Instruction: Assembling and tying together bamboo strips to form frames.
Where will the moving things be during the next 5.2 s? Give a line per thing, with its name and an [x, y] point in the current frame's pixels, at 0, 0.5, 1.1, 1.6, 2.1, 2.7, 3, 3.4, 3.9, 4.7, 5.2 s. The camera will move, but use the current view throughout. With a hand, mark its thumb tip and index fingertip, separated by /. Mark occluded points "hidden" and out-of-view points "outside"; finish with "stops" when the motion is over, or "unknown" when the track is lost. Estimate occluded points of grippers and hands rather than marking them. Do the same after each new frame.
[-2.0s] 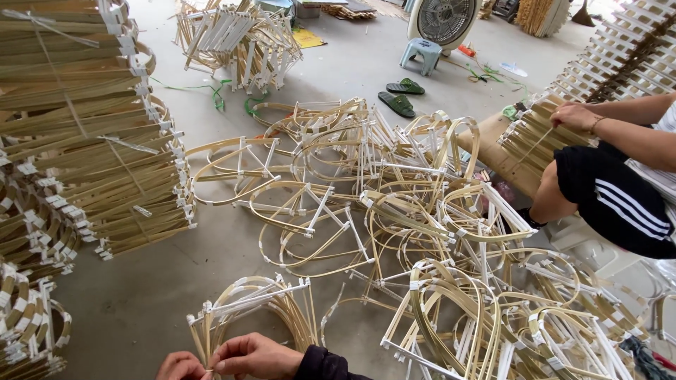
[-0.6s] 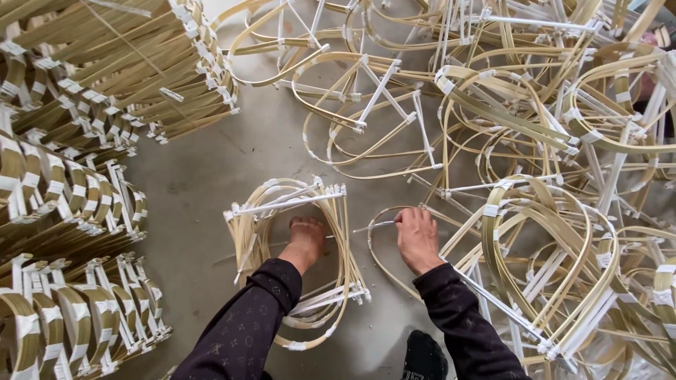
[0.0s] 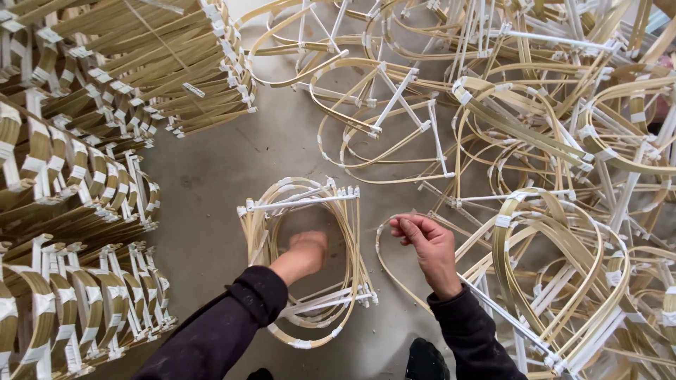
bundle of bamboo frames: [306, 259] [306, 259] [293, 281] [279, 292] [269, 302] [269, 302] [269, 302] [269, 302] [269, 302] [269, 302] [293, 289]
short white plastic tie: [393, 222] [384, 250] [360, 239] [358, 279] [348, 285] [382, 285] [372, 288] [358, 272] [364, 271] [357, 278] [353, 266]
left hand: [317, 262]/[319, 248] [318, 279]/[314, 287] [350, 288]/[345, 276] [355, 284]/[333, 269] [339, 305]/[356, 288] [375, 282]/[379, 278] [372, 289]/[375, 282] [364, 282]/[362, 282] [351, 268]/[357, 266] [351, 286]/[351, 282] [346, 284]/[344, 287]
right hand: [406, 226]/[397, 218] [405, 238]/[396, 239] [367, 221]/[361, 224] [372, 272]/[365, 266] [352, 261]/[344, 259] [400, 293]/[397, 282] [380, 291]/[371, 284] [364, 288]/[362, 280] [379, 281]/[374, 261] [367, 271]/[362, 278] [363, 240]/[355, 232]

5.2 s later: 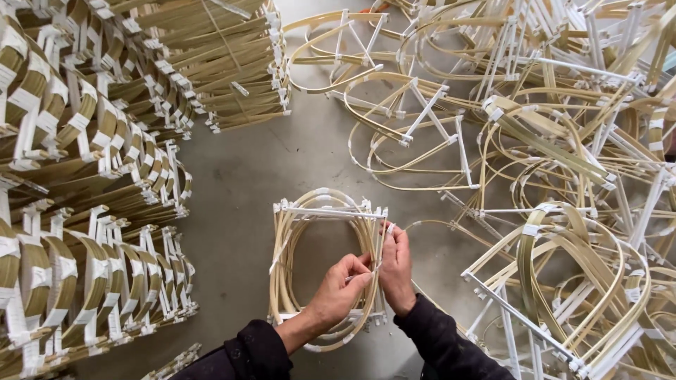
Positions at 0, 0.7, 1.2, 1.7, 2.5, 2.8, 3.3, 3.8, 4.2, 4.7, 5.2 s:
short white plastic tie: [375, 259] [368, 255] [379, 244] [392, 246] [395, 246] [393, 257] [382, 257] [382, 258] [379, 256] hidden hidden
left hand: [368, 274]/[366, 277] [355, 248]/[364, 251] [367, 245]/[367, 258] [381, 247]/[387, 250] [383, 258]/[377, 259] [380, 257]/[377, 258] [373, 253]/[371, 254] [382, 263]/[376, 255] [371, 268]/[365, 262] [281, 236]/[267, 215] [220, 252]/[224, 245]
right hand: [386, 235]/[379, 228] [401, 252]/[397, 257] [394, 230]/[396, 237] [402, 252]/[399, 251] [392, 258]/[389, 259] [393, 259]/[388, 253] [382, 261]/[378, 257] [388, 257]/[376, 256] [384, 247]/[383, 244] [387, 255]/[369, 249] [430, 241]/[420, 228]

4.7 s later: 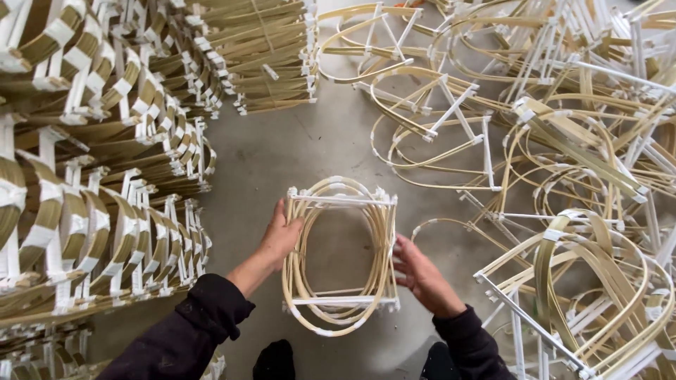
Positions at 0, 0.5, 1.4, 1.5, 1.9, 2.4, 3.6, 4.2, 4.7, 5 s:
bundle of bamboo frames: [340, 254] [353, 247] [346, 230] [338, 229] [317, 228] [281, 371] outside outside hidden hidden
left hand: [301, 221]/[289, 200] [244, 230]/[246, 226] [303, 170]/[310, 169] [306, 158]/[290, 142] [284, 279]/[291, 274] [284, 364]/[280, 302] outside outside [377, 375]/[393, 362] [364, 366]/[369, 355]
right hand: [405, 247]/[386, 241] [449, 237]/[439, 224] [430, 243]/[403, 237] [427, 250]/[404, 239] [390, 330]/[386, 320] [381, 325]/[376, 319] [397, 344]/[390, 338] outside/[405, 379] outside outside

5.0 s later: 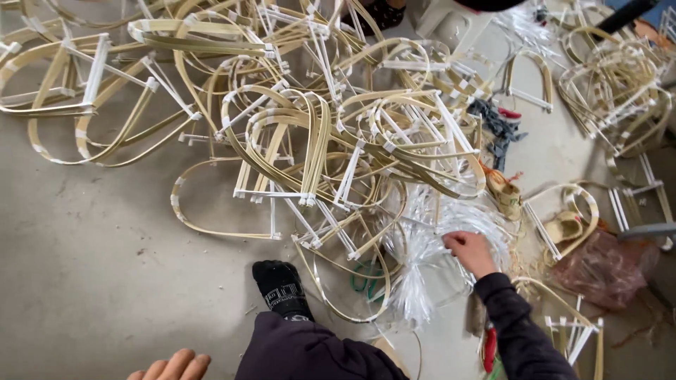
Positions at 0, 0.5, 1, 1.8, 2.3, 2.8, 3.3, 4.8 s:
long white plastic tie: hidden [422, 201] [528, 228] [439, 160] hidden outside outside outside
U-shaped bamboo frame: [0, 94] [0, 94] [0, 94] [0, 94] [0, 94] [0, 94] [0, 94] outside
left hand: [201, 365]/[202, 352] outside/[192, 350] [202, 373]/[209, 342] [196, 367]/[196, 338] outside outside [25, 249]/[49, 255] [54, 305]/[60, 298]
right hand: [443, 239]/[443, 240] [424, 196]/[420, 197] [501, 235]/[502, 240] [447, 146]/[428, 148] outside outside [87, 158]/[90, 172] outside

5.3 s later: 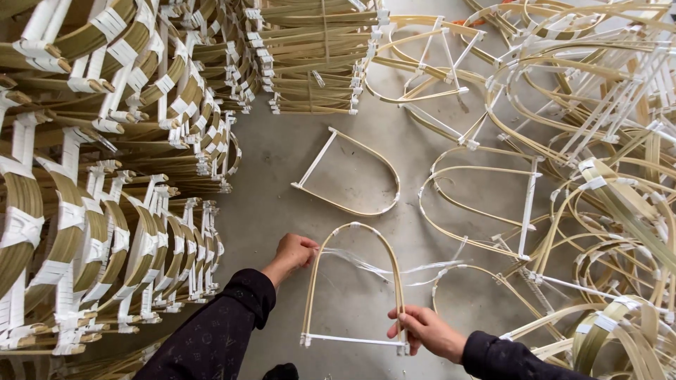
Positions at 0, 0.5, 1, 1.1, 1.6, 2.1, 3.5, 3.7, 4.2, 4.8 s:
long white plastic tie: [375, 270] [367, 247] stops
U-shaped bamboo frame: [355, 287] [349, 286] [358, 262] [357, 262] [358, 258] [359, 260] [357, 257] [358, 259] [360, 247] [362, 243]
U-shaped bamboo frame: [351, 174] [351, 174] [360, 208] [360, 239] [357, 256] [360, 260] [360, 253] [360, 254] [364, 238] [365, 236]
U-shaped bamboo frame: [481, 203] [481, 203] [481, 203] [481, 203] [481, 203] [481, 203] [359, 250] [359, 252] [361, 241] [363, 237]
U-shaped bamboo frame: [486, 190] [486, 190] [486, 190] [486, 190] [486, 190] [486, 190] [467, 179] [387, 216] [364, 246] [365, 241]
U-shaped bamboo frame: [412, 63] [412, 63] [412, 63] [412, 63] [412, 63] [412, 63] [412, 63] [412, 63] [412, 63] [408, 129]
left hand: [316, 253]/[319, 251] [323, 274]/[314, 254] [320, 233]/[319, 235] [312, 226]/[321, 231] [324, 251]/[316, 242] [328, 251]/[314, 227] [322, 246]/[323, 227] [324, 242]/[319, 230] [316, 211]/[317, 216] [324, 217]/[322, 215]
right hand: [402, 314]/[391, 316] [383, 213]/[367, 197] [402, 248]/[396, 249] [398, 271]/[389, 275] [391, 288]/[396, 299] [472, 197]/[468, 194] [463, 204]/[464, 200] [417, 264]/[407, 258] [432, 154]/[453, 121] [478, 194]/[482, 191]

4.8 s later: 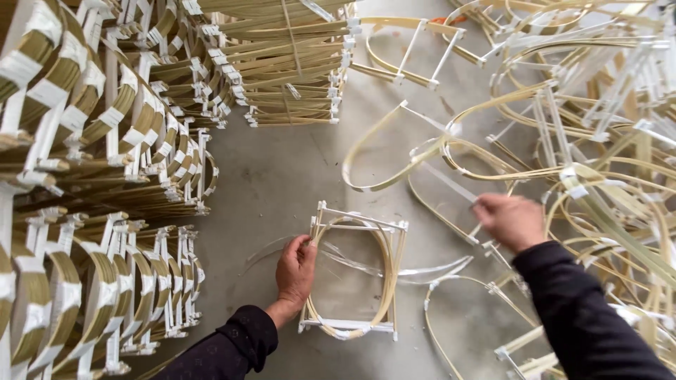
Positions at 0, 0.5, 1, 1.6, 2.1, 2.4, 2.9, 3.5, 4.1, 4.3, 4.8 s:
U-shaped bamboo frame: [352, 280] [351, 292] [347, 293] [351, 296] [351, 296] [351, 296] [357, 292] [355, 287] stops
U-shaped bamboo frame: [354, 274] [354, 289] [351, 289] [354, 294] [354, 294] [354, 294] [359, 290] [358, 282] stops
U-shaped bamboo frame: [353, 273] [352, 285] [348, 287] [352, 291] [352, 291] [352, 291] [358, 288] [355, 281] stops
U-shaped bamboo frame: [356, 274] [357, 283] [353, 287] [355, 292] [355, 292] [355, 292] [360, 288] [359, 281] stops
U-shaped bamboo frame: [475, 148] [509, 137] [519, 187] [625, 175] [577, 250] [364, 278] [364, 276] [360, 276] stops
U-shaped bamboo frame: [396, 148] [494, 198] [471, 198] [542, 180] [591, 258] [591, 258] [591, 258] [440, 160] [397, 361] [356, 340] [350, 296]
U-shaped bamboo frame: [454, 195] [454, 195] [454, 195] [454, 195] [454, 195] [454, 195] [454, 195] [454, 195] [454, 195] [454, 195] [405, 173]
left hand: [313, 242]/[311, 239] [319, 255]/[312, 238] [316, 265]/[308, 249] [307, 256]/[297, 249] [297, 241]/[294, 240] [289, 235]/[308, 245] [321, 269]/[320, 248] [318, 269]/[314, 253] [301, 245]/[308, 247] [291, 240]/[312, 249] [318, 273]/[310, 256]
right hand: [475, 207]/[479, 204] [566, 170]/[564, 164] [587, 214]/[600, 210] [655, 188]/[661, 193] [555, 362]/[561, 330] [407, 336]/[388, 320] [448, 194]/[463, 162] [479, 164]/[484, 160] [458, 245]/[453, 233] [415, 278]/[406, 267] [384, 195]/[387, 189]

